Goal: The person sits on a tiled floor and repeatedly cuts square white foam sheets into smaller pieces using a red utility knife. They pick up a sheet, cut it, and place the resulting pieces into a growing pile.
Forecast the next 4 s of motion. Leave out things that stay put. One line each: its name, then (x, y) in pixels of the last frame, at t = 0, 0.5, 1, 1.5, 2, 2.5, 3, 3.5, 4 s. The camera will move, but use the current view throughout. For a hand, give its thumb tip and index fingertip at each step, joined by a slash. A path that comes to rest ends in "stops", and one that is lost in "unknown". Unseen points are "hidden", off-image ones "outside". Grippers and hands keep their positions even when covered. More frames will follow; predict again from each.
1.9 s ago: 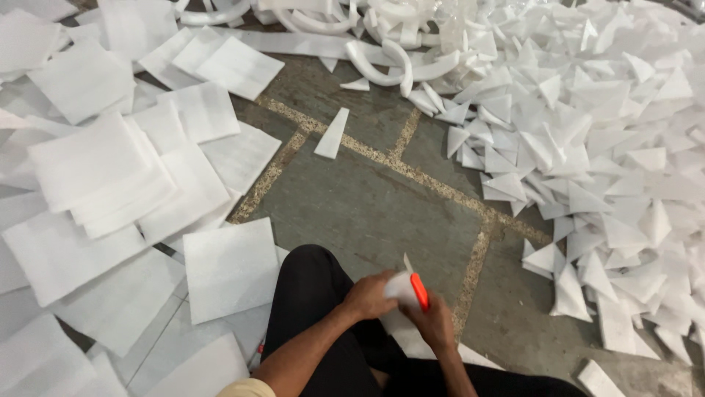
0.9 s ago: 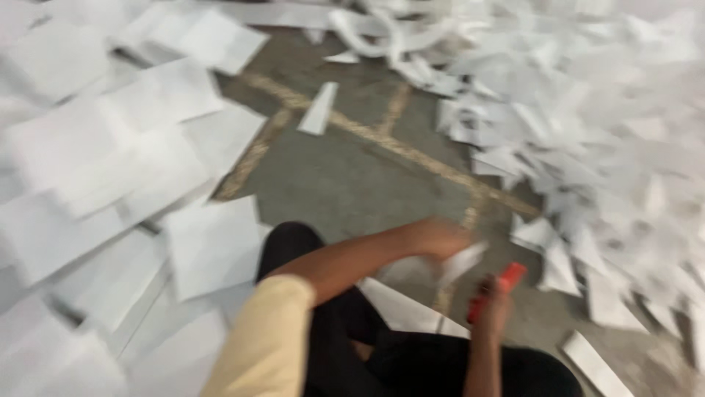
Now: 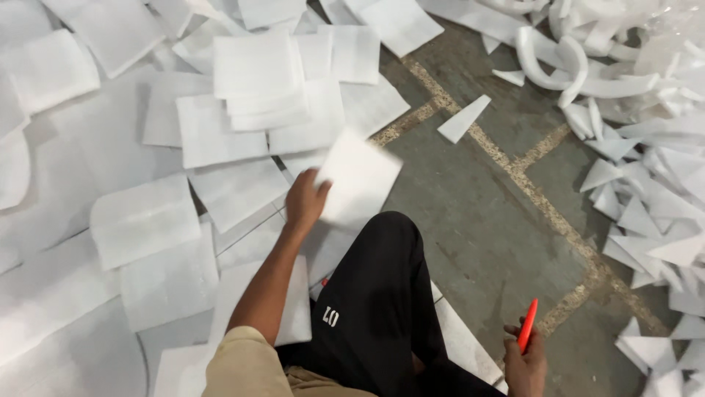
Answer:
red utility knife: (528, 325) (615, 387) (578, 353) (580, 362) (533, 336) (488, 307) (491, 230) (486, 254) (474, 321)
white foam sheet: (357, 179) (545, 328) (503, 361) (481, 269) (477, 253) (479, 258) (478, 260) (480, 260) (482, 252)
left hand: (329, 182)/(316, 168) (483, 298)/(493, 272) (515, 315)/(520, 307) (448, 250)/(435, 242) (451, 292)/(474, 260) (450, 285)/(465, 243) (451, 282)/(472, 239) (451, 282)/(474, 240) (452, 291)/(472, 251)
right hand: (509, 338)/(522, 320) (583, 370)/(603, 366) (556, 361)/(540, 351) (553, 353)/(561, 350) (513, 338)/(530, 334) (477, 325)/(495, 309) (482, 250)/(496, 230) (484, 267)/(490, 249) (468, 348)/(481, 324)

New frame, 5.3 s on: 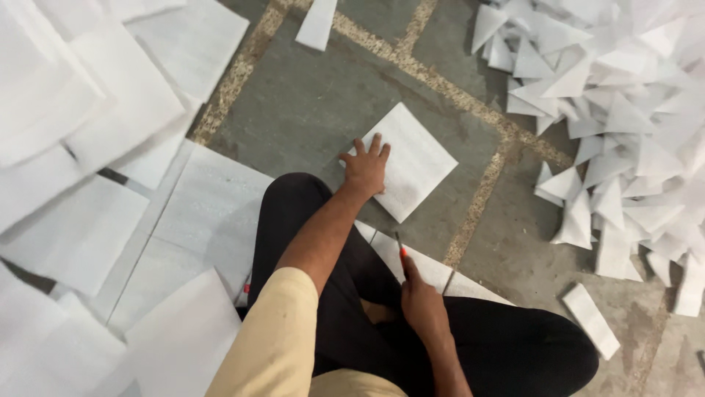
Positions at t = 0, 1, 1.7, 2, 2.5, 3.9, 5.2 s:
red utility knife: (403, 256) (404, 187) (405, 193) (404, 145) (405, 234) (421, 210) (419, 216)
white foam sheet: (401, 162) (399, 164) (396, 164) (397, 163) (401, 164) (386, 175) (391, 251)
left hand: (382, 192)/(387, 144) (387, 191)/(386, 147) (382, 188)/(387, 150) (378, 175)/(386, 149) (380, 181)/(389, 146) (380, 169)/(380, 155) (415, 255)/(418, 221)
right hand: (407, 282)/(409, 253) (406, 209)/(409, 185) (404, 216)/(413, 190) (401, 168)/(407, 143) (408, 260)/(411, 230) (398, 220)/(409, 223) (423, 229)/(426, 221)

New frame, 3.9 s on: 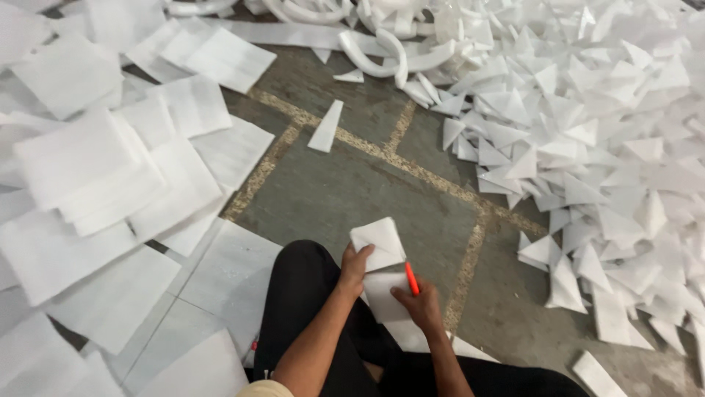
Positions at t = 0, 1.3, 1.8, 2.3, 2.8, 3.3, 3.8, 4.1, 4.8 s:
red utility knife: (412, 279) (411, 285) (511, 291) (469, 289) (439, 290) (427, 297) (426, 300) (428, 301) (416, 294)
white foam sheet: (379, 251) (389, 319) (490, 214) hidden hidden hidden hidden hidden hidden
white foam sheet: (62, 249) (62, 249) (62, 249) (62, 249) (62, 249) (62, 249) (60, 234) (81, 216) (128, 348)
white foam sheet: (11, 198) (11, 198) (11, 198) (11, 198) (11, 198) (11, 198) outside outside (92, 287)
left hand: (374, 247)/(374, 237) (409, 318)/(412, 290) (497, 218)/(520, 193) (422, 268)/(422, 234) (316, 249)/(303, 222) (54, 239)/outside (57, 250)/(3, 294) (71, 234)/(53, 240) (131, 267)/(107, 266)
right hand: (393, 289)/(404, 292) (414, 295)/(419, 290) (502, 293)/(494, 291) (453, 294)/(458, 290) (428, 303)/(430, 294) (407, 301)/(410, 288) (408, 300)/(413, 285) (408, 302)/(413, 288) (399, 297)/(402, 283)

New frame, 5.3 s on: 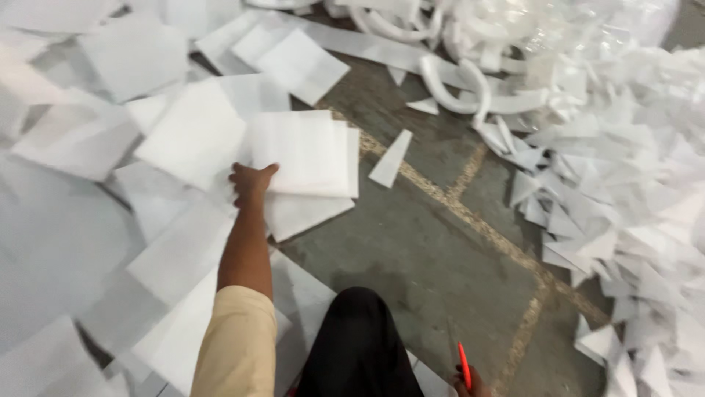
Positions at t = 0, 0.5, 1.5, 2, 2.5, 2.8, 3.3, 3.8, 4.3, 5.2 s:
red utility knife: (464, 366) (462, 359) (551, 375) (554, 392) (555, 372) (484, 341) (471, 342) stops
white foam sheet: (295, 152) (282, 165) (524, 347) outside (454, 318) (452, 279) (462, 294) (535, 377) stops
small stack of white foam sheets: (342, 160) (326, 162) (243, 296) stops
left hand: (277, 166)/(233, 167) (258, 192)/(222, 177) (450, 339)/(448, 310) (465, 317)/(449, 326) (408, 280)/(376, 265) (423, 292)/(405, 255) (427, 318)/(427, 283) (484, 305)/(479, 285) (608, 323)/(612, 260) outside/(600, 379)
right hand: (446, 363)/(450, 343) (445, 360)/(449, 343) (539, 358)/(537, 358) (536, 378)/(528, 373) (528, 371)/(538, 364) (470, 351)/(477, 342) (465, 357)/(468, 340) (462, 354)/(465, 338) (468, 352)/(470, 336) (462, 355)/(464, 336)

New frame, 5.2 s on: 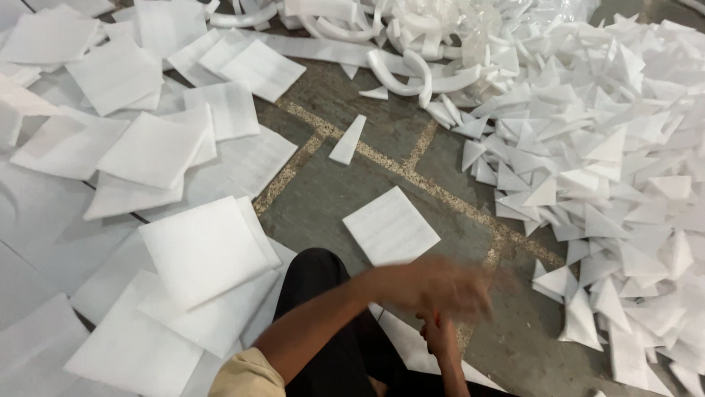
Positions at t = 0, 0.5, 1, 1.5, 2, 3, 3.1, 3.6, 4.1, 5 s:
red utility knife: (434, 296) (433, 296) (432, 295) (432, 297) (423, 296) (399, 223) (399, 225) (405, 257) (408, 271) (408, 269)
white foam sheet: (391, 228) (396, 229) (395, 233) (397, 234) (395, 237) (392, 248) (392, 249) (393, 247) (392, 247) hidden
left hand: (466, 309)/(496, 272) (375, 265)/(378, 245) (379, 264)/(381, 244) (379, 263)/(381, 238) (380, 273)/(380, 235) (378, 284)/(381, 238) (379, 284)/(381, 236) (382, 280)/(382, 234) (383, 278)/(382, 233) unknown
right hand: (428, 311)/(431, 296) (428, 309)/(434, 294) (428, 310)/(435, 295) (427, 312)/(434, 296) (416, 314)/(429, 294) (397, 243)/(403, 221) (398, 247)/(404, 225) (402, 278)/(410, 256) (403, 295)/(415, 272) (405, 290)/(416, 269)

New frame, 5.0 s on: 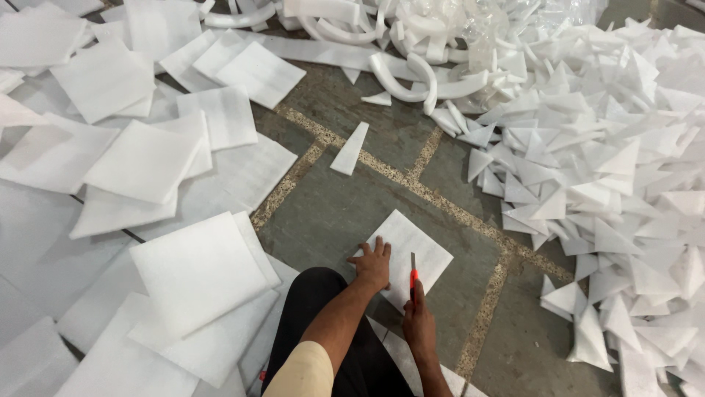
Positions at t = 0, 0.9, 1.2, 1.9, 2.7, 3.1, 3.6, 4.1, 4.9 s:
red utility knife: (413, 280) (414, 279) (413, 278) (413, 255) (404, 234) (415, 352) (414, 306) (406, 237) (415, 309)
white foam sheet: hidden (403, 258) (403, 260) (404, 267) (405, 268) (407, 272) stops
right hand: (410, 302)/(420, 280) (410, 301)/(421, 279) (409, 300)/(419, 277) (411, 281)/(418, 257) (407, 252)/(408, 232) (421, 385)/(420, 350) (414, 334)/(422, 309) (406, 255)/(409, 234) (417, 335)/(422, 308)

